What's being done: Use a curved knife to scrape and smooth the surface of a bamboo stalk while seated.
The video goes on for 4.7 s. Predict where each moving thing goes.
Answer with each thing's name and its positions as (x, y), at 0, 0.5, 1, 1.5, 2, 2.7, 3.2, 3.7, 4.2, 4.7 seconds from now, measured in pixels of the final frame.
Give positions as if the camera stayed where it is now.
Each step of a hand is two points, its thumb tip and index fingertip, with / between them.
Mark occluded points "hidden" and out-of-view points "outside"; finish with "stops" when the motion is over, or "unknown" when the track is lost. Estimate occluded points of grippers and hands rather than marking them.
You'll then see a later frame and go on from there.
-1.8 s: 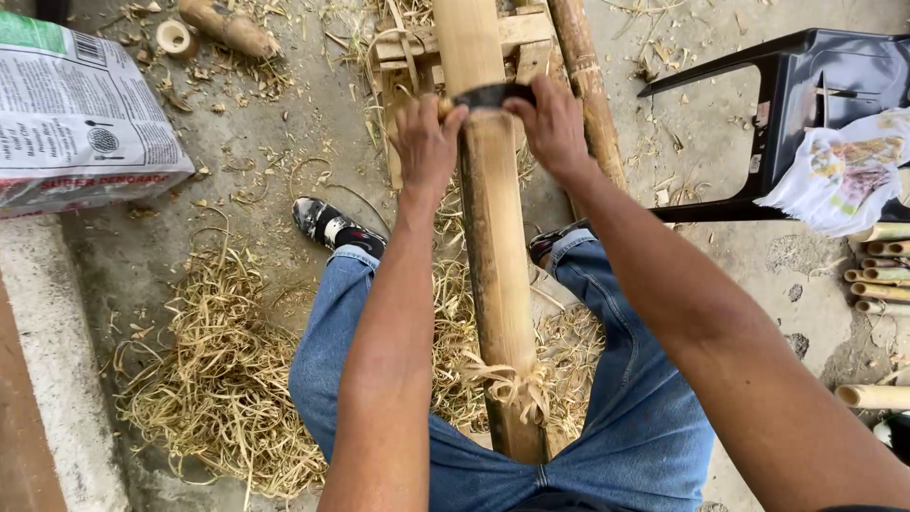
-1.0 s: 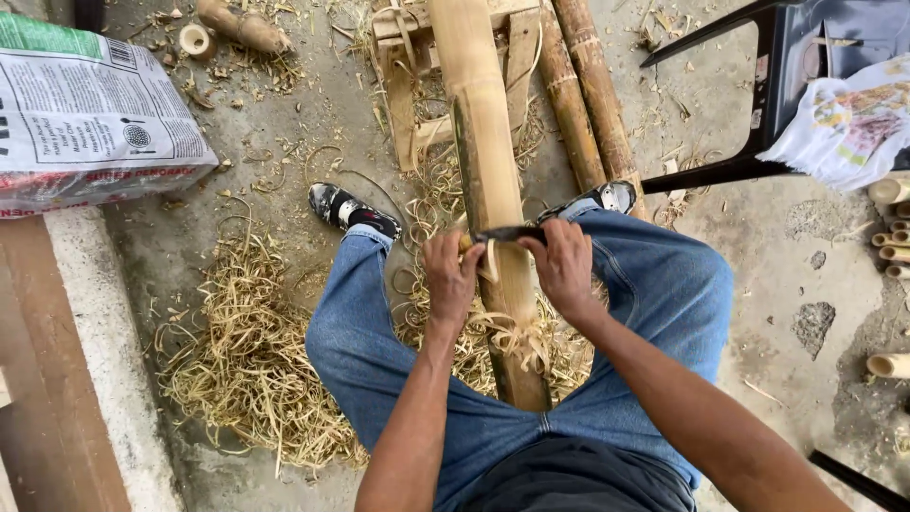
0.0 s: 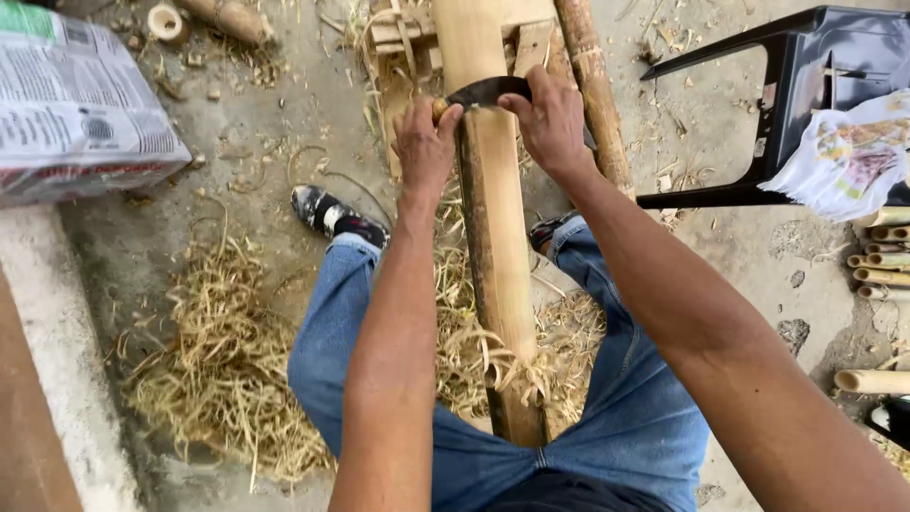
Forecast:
curved knife with yellow handle: (485, 92) (507, 290) (494, 225) (485, 97) (509, 317) (499, 293) (498, 323) (495, 345) (278, 298) (311, 268)
thick partly scraped bamboo stalk: (492, 168) (492, 168) (492, 168) (492, 168) (492, 168) (492, 168) (492, 168) (492, 168) (493, 138) (488, 164)
left hand: (461, 104)/(443, 114) (476, 303)/(466, 286) (468, 236)/(451, 243) (462, 112)/(438, 112) (488, 334)/(468, 324) (476, 308)/(450, 299) (473, 342)/(454, 341) (461, 373)/(440, 376) (284, 364)/(316, 366) (302, 325)/(321, 333)
right hand: (500, 89)/(530, 93) (526, 300)/(545, 302) (514, 227)/(527, 229) (510, 96)/(528, 102) (530, 323)/(551, 324) (523, 297)/(534, 295) (524, 325)/(526, 314) (563, 326)/(559, 317) (475, 368)/(473, 349) (488, 346)/(482, 343)

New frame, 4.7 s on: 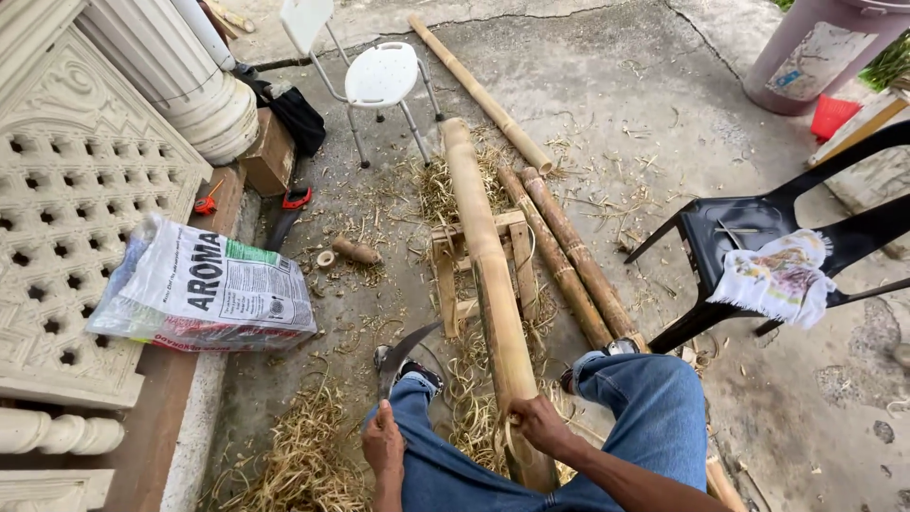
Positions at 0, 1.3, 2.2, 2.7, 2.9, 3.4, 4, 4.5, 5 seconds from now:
curved knife with yellow handle: (392, 364) (492, 408) (408, 381) (437, 281) (474, 293) (483, 250) stops
thick partly scraped bamboo stalk: (492, 284) (494, 261) (492, 285) (493, 284) (494, 278) (483, 281) stops
left hand: (383, 401)/(394, 423) (493, 396)/(491, 414) (436, 407)/(423, 420) (431, 311)/(432, 329) (455, 314)/(455, 335) (469, 256)/(459, 269) (466, 257)/(456, 268) stops
right hand: (516, 418)/(511, 417) (492, 386)/(532, 380) (495, 408)/(535, 395) (491, 401)/(534, 387) (516, 374)/(551, 371) (500, 244)/(505, 249) stops

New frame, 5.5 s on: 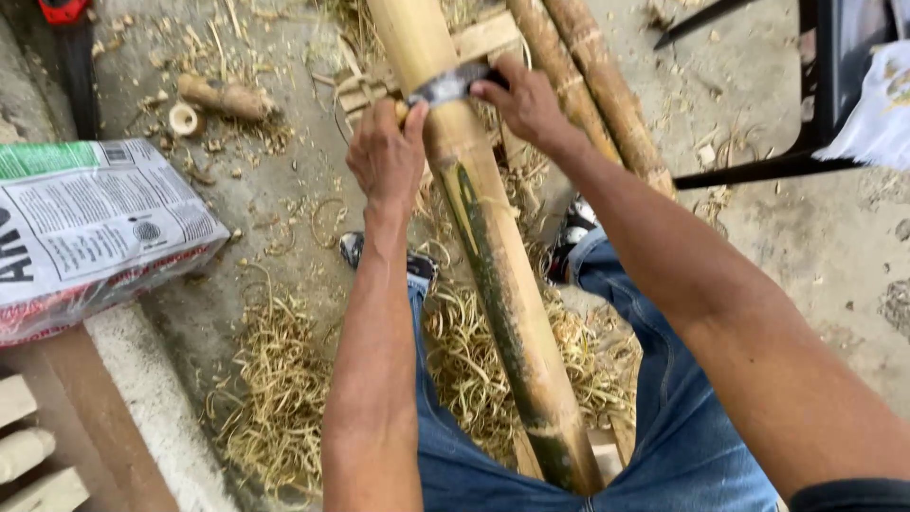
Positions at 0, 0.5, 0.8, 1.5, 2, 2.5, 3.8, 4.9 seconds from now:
curved knife with yellow handle: (446, 87) (469, 187) (506, 277) (485, 214) (457, 109) (505, 243) (461, 124) (541, 376)
left hand: (420, 109)/(401, 129) (456, 208)/(429, 210) (488, 298)/(467, 304) (462, 237)/(446, 252) (432, 133)/(410, 138) (482, 267)/(459, 269) (437, 145)/(413, 149) (530, 408)/(504, 394)
right hand: (480, 89)/(484, 89) (500, 187)/(524, 185) (535, 270)/(552, 272) (511, 213)/(514, 212) (480, 114)/(491, 114) (530, 246)/(543, 247) (484, 126)/(491, 131) (568, 373)/(575, 363)

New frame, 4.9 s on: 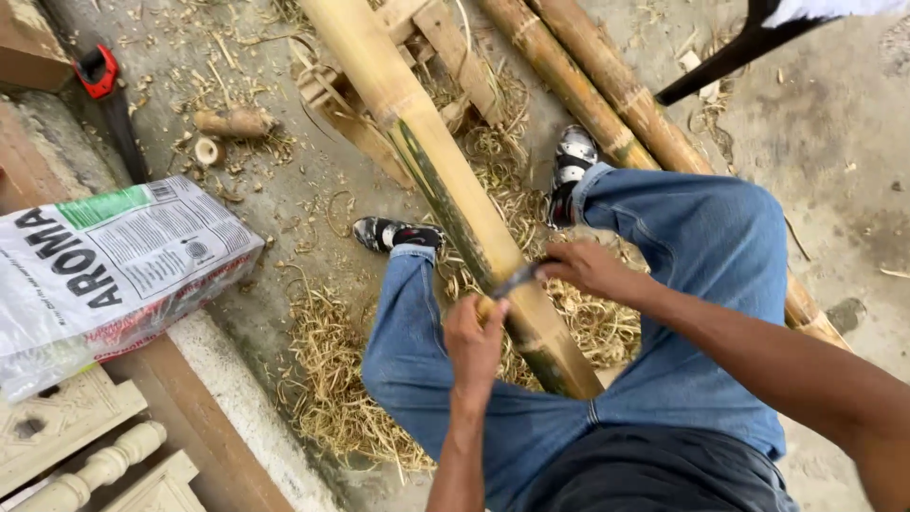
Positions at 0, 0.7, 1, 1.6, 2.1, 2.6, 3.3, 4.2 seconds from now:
curved knife with yellow handle: (513, 282) (422, 132) (495, 240) (489, 221) (540, 311) (541, 314) (387, 91) (386, 102)
left hand: (503, 307)/(482, 302) (405, 152)/(384, 160) (485, 258)/(462, 264) (476, 248)/(458, 252) (532, 338)/(511, 339) (536, 337)/(515, 335) (374, 111)/(366, 126) (376, 125)/(374, 140)
right hand: (538, 274)/(549, 267) (437, 133)/(447, 124) (515, 234)/(523, 231) (503, 221)/(510, 212) (557, 311)/(567, 298) (563, 310)/(572, 300) (404, 75)/(425, 71) (398, 81)/(414, 83)

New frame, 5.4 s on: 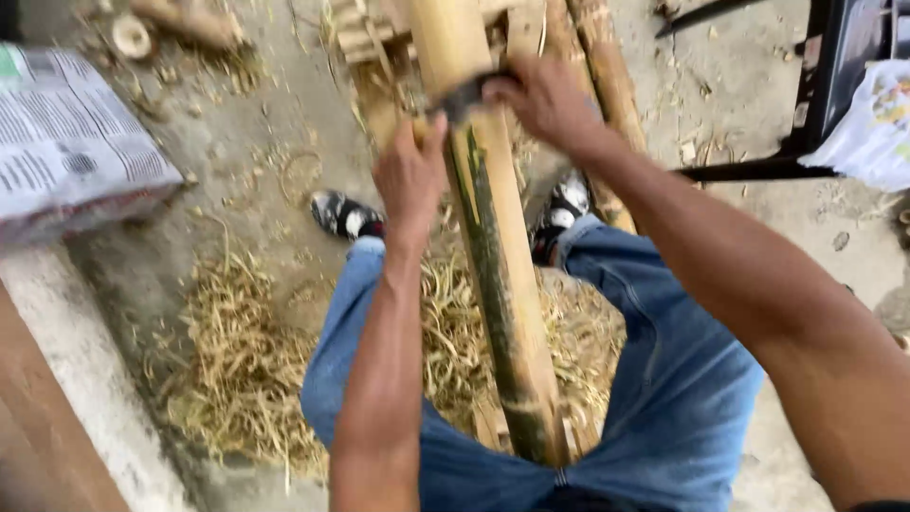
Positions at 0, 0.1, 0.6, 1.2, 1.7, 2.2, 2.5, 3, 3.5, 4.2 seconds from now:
curved knife with yellow handle: (464, 98) (458, 86) (458, 50) (462, 65) (492, 202) (504, 298) (462, 83) (492, 227) (487, 288) (485, 218)
left hand: (440, 118)/(427, 148) (436, 110)/(417, 126) (435, 76)/(415, 86) (440, 85)/(416, 97) (472, 218)/(447, 218) (485, 315)/(466, 314) (442, 107)/(422, 115) (471, 245)/(447, 240) (468, 307)/(452, 314) (465, 236)/(443, 230)
right hand: (484, 86)/(495, 89) (481, 74)/(500, 74) (484, 41)/(502, 44) (484, 63)/(511, 65) (517, 202)/(540, 204) (532, 302)/(535, 297) (488, 78)/(515, 78) (516, 229)/(538, 229) (517, 288)/(525, 281) (512, 219)/(535, 220)

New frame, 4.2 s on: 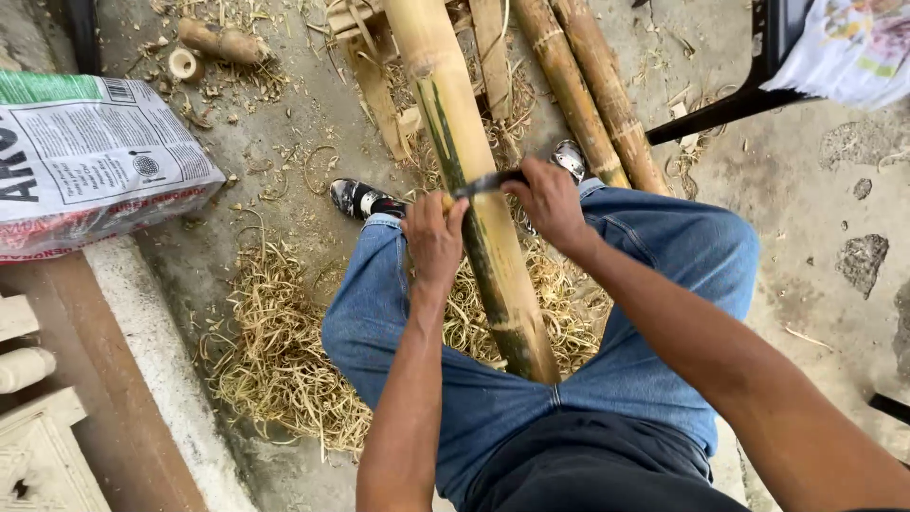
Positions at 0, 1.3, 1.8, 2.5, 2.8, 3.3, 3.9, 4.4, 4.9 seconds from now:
curved knife with yellow handle: (482, 185) (481, 202) (509, 272) (515, 284) (526, 333) (525, 318) (513, 306) (516, 311) (521, 309)
left hand: (465, 201)/(447, 201) (462, 219)/(443, 217) (493, 291)/(474, 296) (499, 300)/(479, 300) (511, 352)/(492, 350) (505, 340)/(486, 341) (492, 322)/(477, 330) (501, 326)/(481, 328) (509, 339)/(490, 338)
right hand: (505, 182)/(526, 183) (503, 201)/(515, 198) (535, 269)/(533, 263) (533, 286)/(546, 275) (557, 315)/(563, 308) (551, 307)/(563, 298) (544, 306)/(547, 295) (542, 307)/(541, 291) (542, 303)/(548, 296)

